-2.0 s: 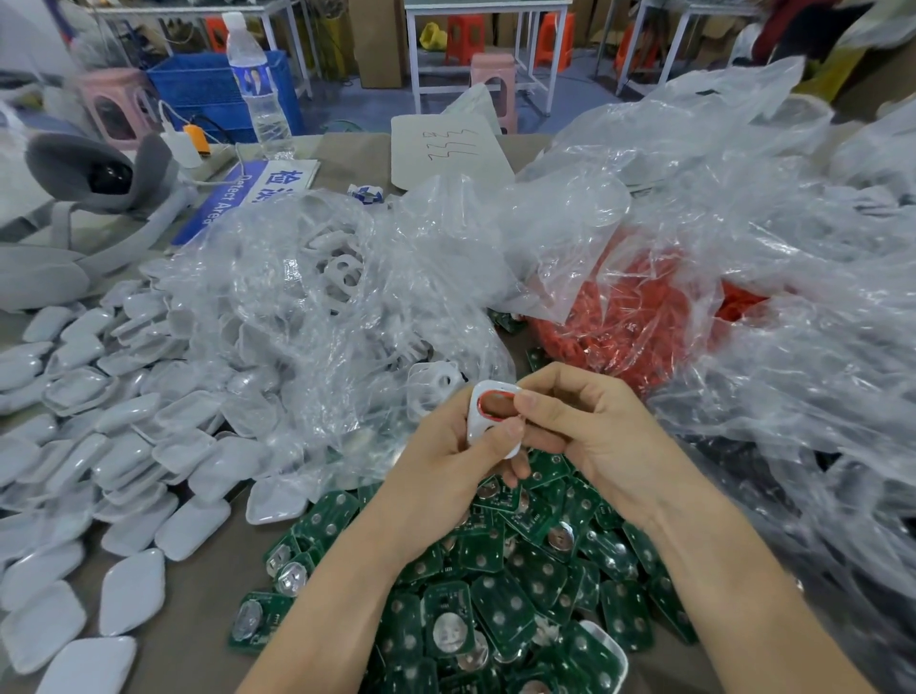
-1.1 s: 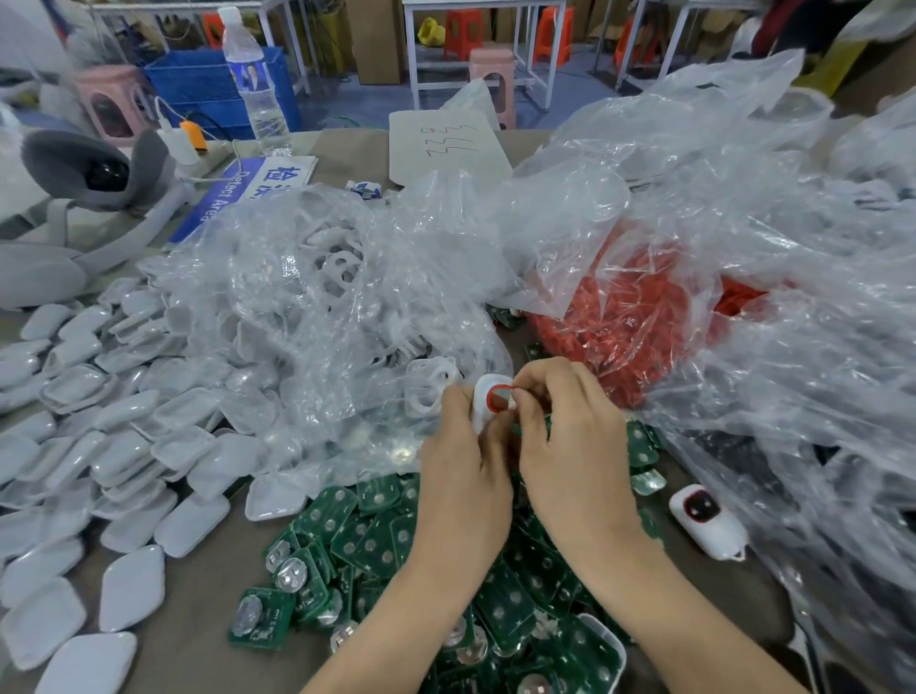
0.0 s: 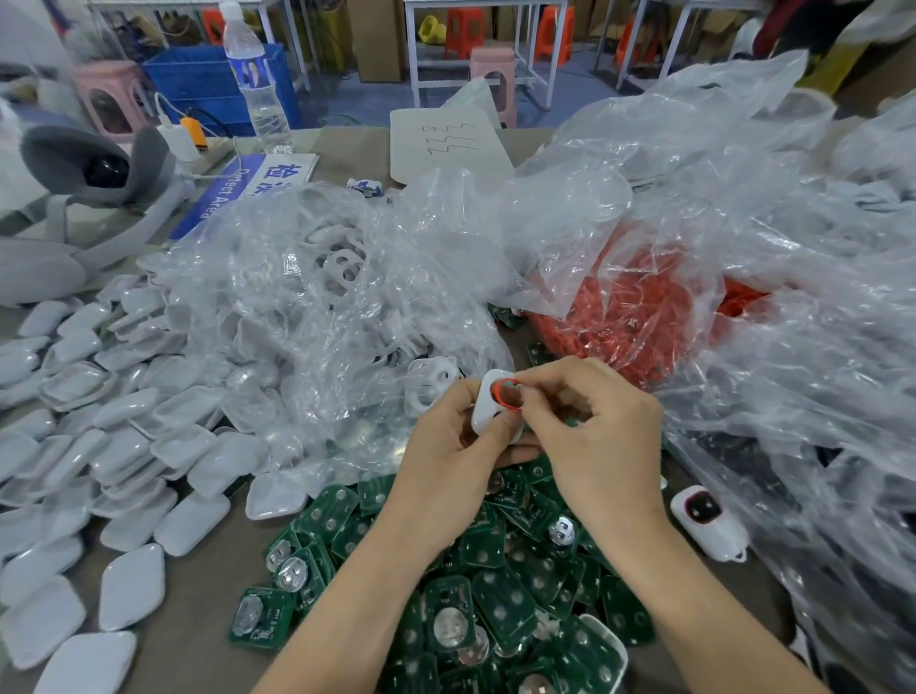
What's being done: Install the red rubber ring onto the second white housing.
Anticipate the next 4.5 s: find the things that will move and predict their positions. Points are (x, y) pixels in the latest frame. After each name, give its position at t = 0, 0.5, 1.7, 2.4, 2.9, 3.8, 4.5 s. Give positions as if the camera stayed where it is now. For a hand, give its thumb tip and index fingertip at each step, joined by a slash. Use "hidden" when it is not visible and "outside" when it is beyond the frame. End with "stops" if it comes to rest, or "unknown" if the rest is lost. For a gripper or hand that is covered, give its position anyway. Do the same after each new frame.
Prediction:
white plastic housing: (494, 403) (495, 405) (494, 410) (498, 396) (503, 405) (510, 423) (510, 424)
left hand: (516, 412)/(528, 393) (516, 412)/(527, 397) (504, 396)/(528, 394) (510, 401)/(529, 377) (516, 407)/(531, 383) (504, 398)/(532, 399) (502, 400)/(526, 403)
right hand: (520, 387)/(507, 382) (519, 383)/(510, 379) (520, 386)/(510, 381) (520, 375)/(514, 363) (523, 378)/(512, 374) (520, 389)/(510, 400) (524, 404)/(505, 403)

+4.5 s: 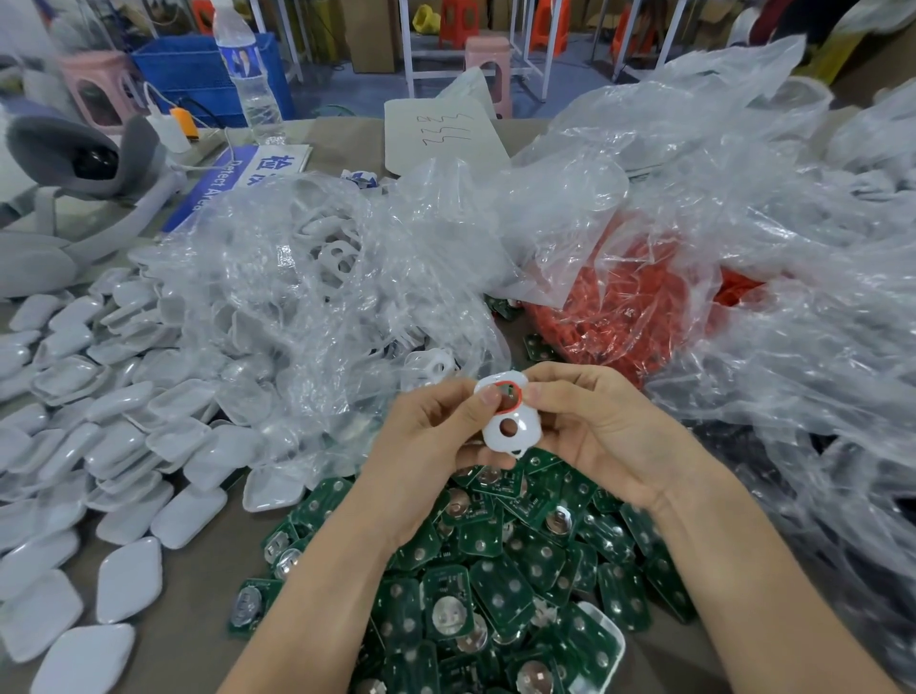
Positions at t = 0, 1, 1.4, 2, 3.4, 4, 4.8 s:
white plastic housing: (507, 414) (520, 421) (522, 426) (512, 425) (512, 373) (513, 374) (509, 381)
red rubber ring: (505, 398) (505, 401) (502, 411) (494, 404) (526, 377) (529, 380) (523, 386)
left hand: (499, 390)/(523, 393) (518, 404)/(526, 383) (524, 419)/(530, 406) (522, 409)/(529, 388) (526, 399)/(541, 331) (530, 403)/(538, 363) (522, 407)/(537, 375)
right hand: (521, 394)/(502, 394) (515, 397)/(490, 407) (505, 409)/(510, 417) (513, 395)/(499, 404) (530, 366)/(532, 362) (531, 364)/(532, 359) (525, 373)/(525, 369)

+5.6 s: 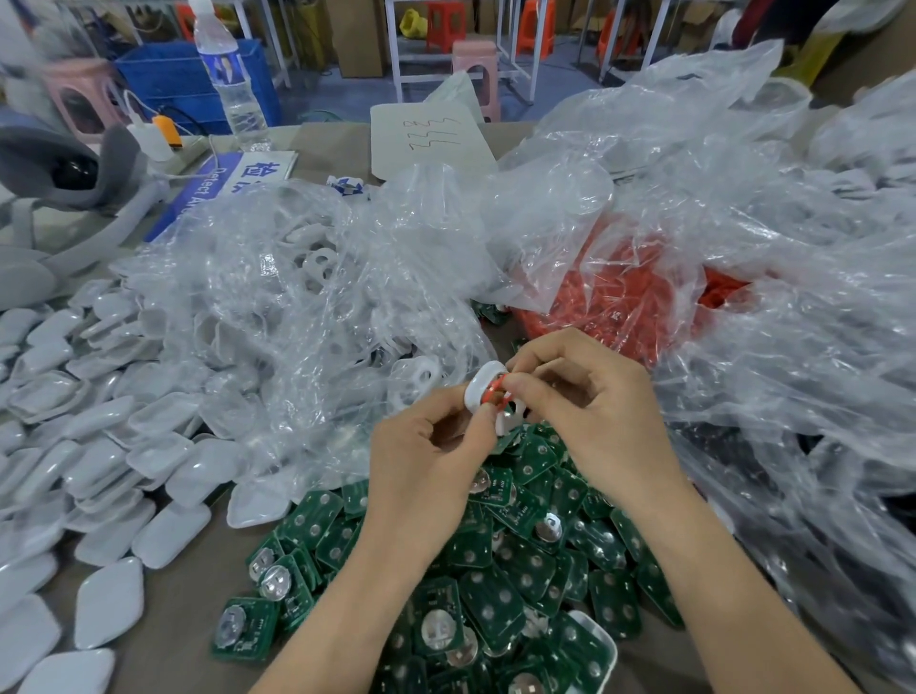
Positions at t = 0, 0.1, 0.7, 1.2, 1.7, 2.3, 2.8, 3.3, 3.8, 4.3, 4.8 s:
white plastic housing: (491, 393) (499, 403) (500, 409) (501, 409) (499, 409) (507, 404) (498, 395) (481, 391) (486, 411) (477, 378) (490, 384)
red rubber ring: (497, 391) (496, 394) (494, 394) (496, 391) (500, 393) (515, 389) (530, 372) (498, 381) (490, 379) (510, 372) (500, 401)
left hand: (493, 402)/(514, 400) (494, 403)/(515, 405) (504, 409)/(512, 396) (498, 406)/(512, 393) (509, 420)/(510, 404) (518, 414)/(501, 435) (519, 410)/(500, 357) (486, 378)/(495, 366) (496, 404)/(495, 380) (492, 404)/(481, 329) (497, 425)/(487, 335)
right hand: (498, 380)/(505, 375) (503, 380)/(503, 355) (507, 374)/(493, 365) (518, 380)/(495, 369) (508, 381)/(506, 374) (521, 373)/(511, 375) (536, 360)/(528, 351) (495, 395)/(487, 358) (489, 398)/(488, 373) (503, 396)/(503, 355) (499, 410)/(490, 381)

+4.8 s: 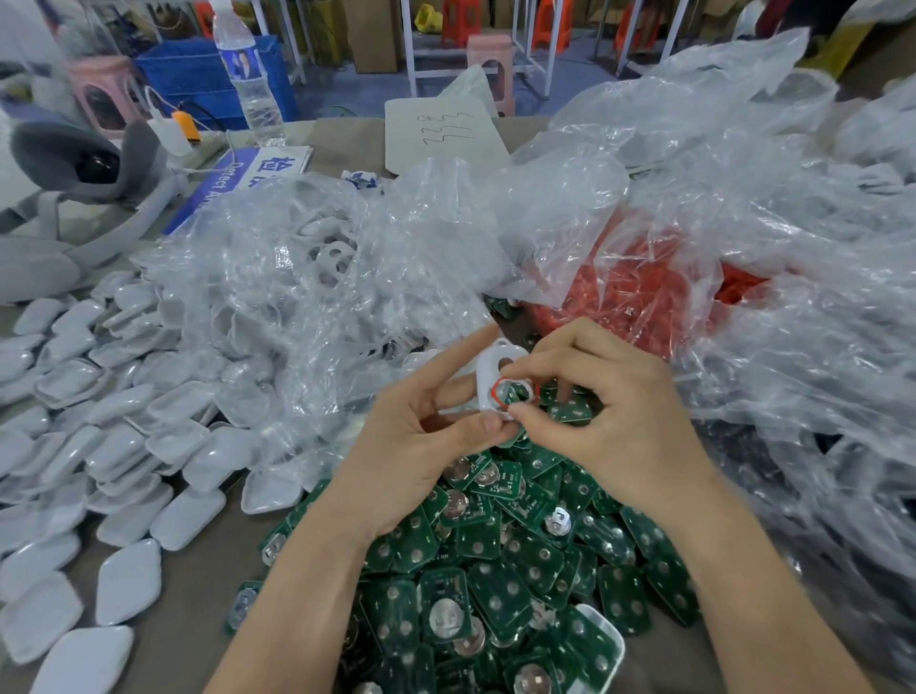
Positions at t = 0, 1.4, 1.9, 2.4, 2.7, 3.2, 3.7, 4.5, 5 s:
white plastic housing: (501, 376) (487, 383) (490, 372) (490, 370) (490, 366) (513, 381) (513, 381) (497, 368) (517, 390)
red rubber ring: (511, 393) (491, 395) (499, 388) (504, 386) (500, 385) (509, 395) (510, 398) (511, 382) (532, 388)
left hand: (508, 418)/(499, 328) (494, 409)/(488, 342) (495, 399)/(488, 338) (498, 400)/(494, 346) (496, 393)/(484, 338) (523, 413)/(516, 341) (514, 415)/(517, 329) (511, 398)/(500, 346) (542, 420)/(526, 332)
right hand: (509, 403)/(500, 374) (498, 411)/(487, 379) (513, 381)/(513, 378) (513, 379)/(506, 373) (517, 382)/(526, 368) (522, 396)/(508, 407) (521, 404)/(514, 416) (520, 371)/(518, 364) (513, 374)/(520, 363)

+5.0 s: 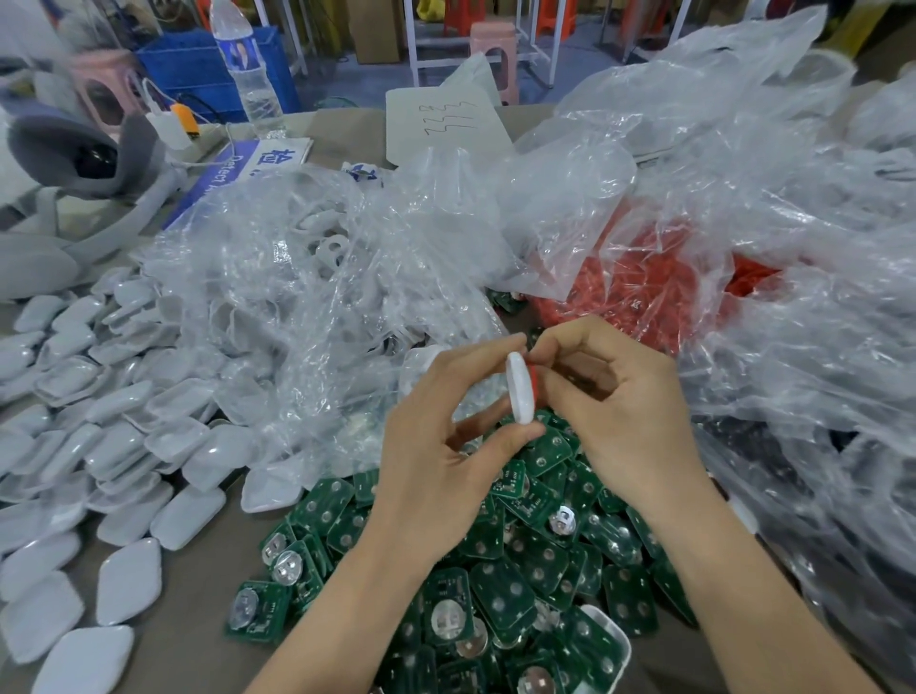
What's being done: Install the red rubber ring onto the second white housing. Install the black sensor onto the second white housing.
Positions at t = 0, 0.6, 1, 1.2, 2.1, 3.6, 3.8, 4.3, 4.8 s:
white plastic housing: (520, 388) (526, 394) (511, 367) (500, 369) (486, 372) (533, 426) (525, 431) (536, 411) (529, 415)
red rubber ring: (535, 385) (542, 393) (527, 382) (509, 387) (504, 383) (528, 408) (519, 414) (523, 412) (527, 409)
black oval sensor: hidden hidden hidden hidden hidden hidden hidden (723, 425) (563, 377)
left hand: (546, 418)/(529, 328) (556, 432)/(539, 343) (533, 401)/(544, 348) (522, 387)/(530, 341) (496, 375)/(518, 343) (512, 397)/(553, 385) (507, 415)/(549, 385) (568, 450)/(563, 361) (573, 449)/(547, 352)
right hand: (516, 371)/(523, 360) (524, 381)/(527, 363) (529, 385)/(537, 366) (525, 395)/(512, 360) (496, 399)/(500, 348) outside/(900, 504) outside (739, 463)/(709, 407) (558, 384)/(553, 361)

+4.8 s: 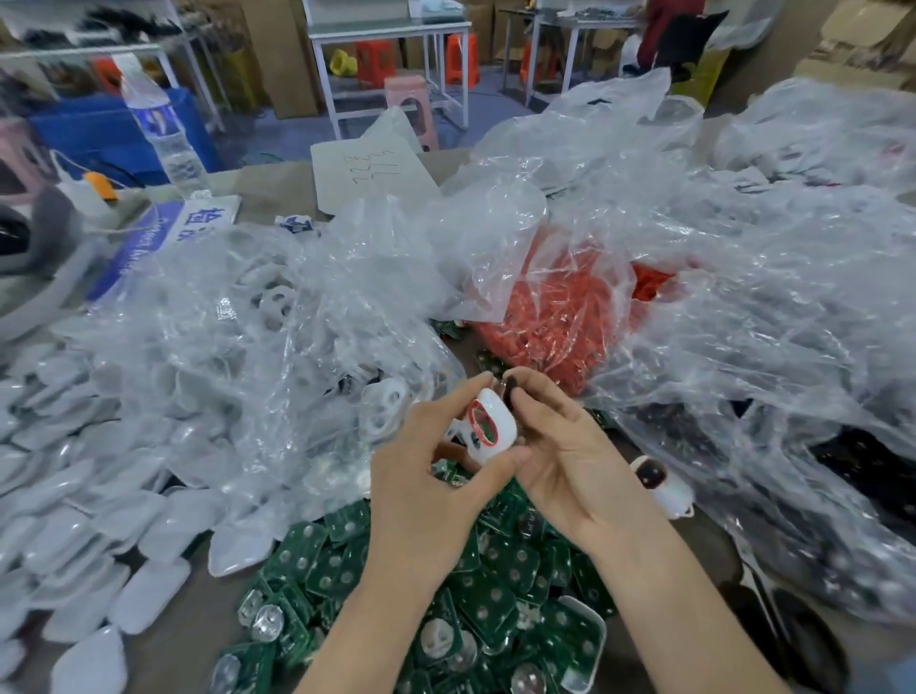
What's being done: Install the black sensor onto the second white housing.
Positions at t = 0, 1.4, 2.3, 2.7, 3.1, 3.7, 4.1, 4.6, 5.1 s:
red rubber ring: (482, 422) (484, 417) (494, 422) (493, 422) (491, 423) (490, 432) (491, 427) (502, 423) (495, 429)
black oval sensor: (510, 389) (486, 417) (494, 422) (493, 422) (491, 421) (491, 432) (491, 428) (502, 425) (495, 430)
left hand: (527, 450)/(492, 369) (527, 449)/(491, 383) (500, 445)/(491, 399) (505, 441)/(488, 413) (515, 438)/(492, 410) (490, 412)/(503, 421) (483, 420)/(495, 419) (492, 428)/(506, 404) (483, 424)/(497, 413)
right hand: (506, 396)/(499, 376) (512, 404)/(484, 405) (489, 428)/(503, 390) (487, 429)/(493, 399) (486, 428)/(489, 402) (480, 438)/(489, 406) (487, 436)/(486, 407) (492, 428)/(493, 412) (488, 443)/(491, 406)

